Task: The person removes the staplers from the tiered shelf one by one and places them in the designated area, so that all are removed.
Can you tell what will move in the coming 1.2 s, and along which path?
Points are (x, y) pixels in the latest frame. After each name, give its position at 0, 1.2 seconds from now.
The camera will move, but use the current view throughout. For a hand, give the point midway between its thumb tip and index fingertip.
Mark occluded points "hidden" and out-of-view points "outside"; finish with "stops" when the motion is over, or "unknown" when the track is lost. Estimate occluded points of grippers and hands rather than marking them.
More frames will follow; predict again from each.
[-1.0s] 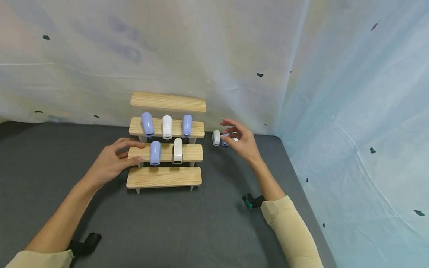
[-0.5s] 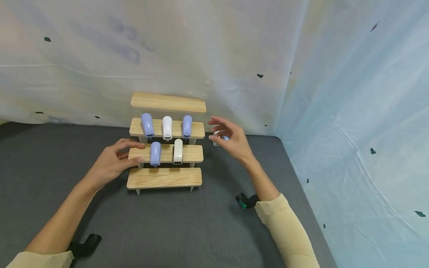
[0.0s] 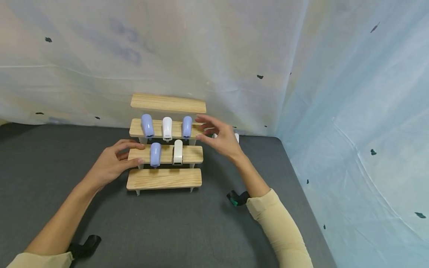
right hand: (194, 127) (180, 126)

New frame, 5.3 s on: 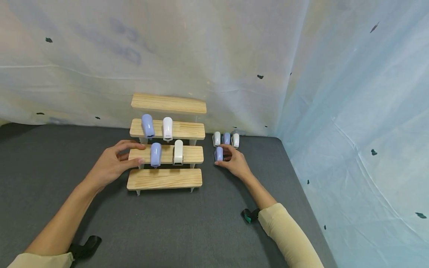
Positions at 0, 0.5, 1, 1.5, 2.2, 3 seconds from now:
right hand: (214, 154) (216, 153) (219, 145) (214, 138) (201, 132) (179, 127)

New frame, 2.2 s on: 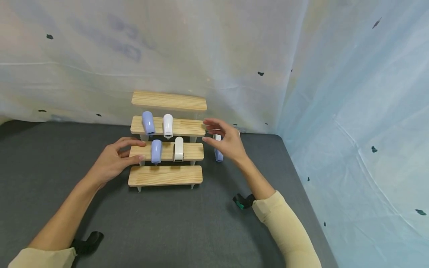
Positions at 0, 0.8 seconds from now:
right hand: (201, 129) (179, 124)

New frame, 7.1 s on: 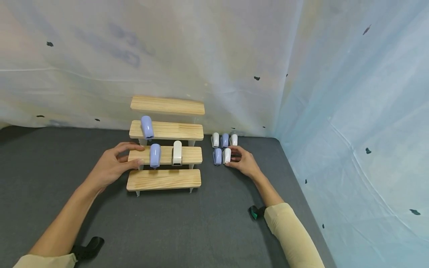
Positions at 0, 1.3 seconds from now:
right hand: (224, 156) (219, 135)

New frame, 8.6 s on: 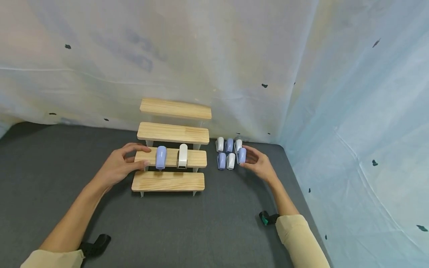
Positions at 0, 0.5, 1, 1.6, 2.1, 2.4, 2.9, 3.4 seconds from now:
right hand: (239, 156) (239, 160) (237, 161) (238, 161) (242, 154) (240, 152) (231, 152) (219, 152)

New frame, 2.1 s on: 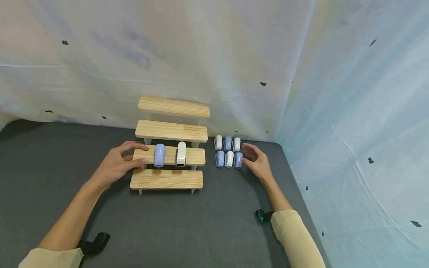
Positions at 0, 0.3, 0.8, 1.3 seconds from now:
right hand: (240, 153) (238, 151) (230, 150) (218, 150)

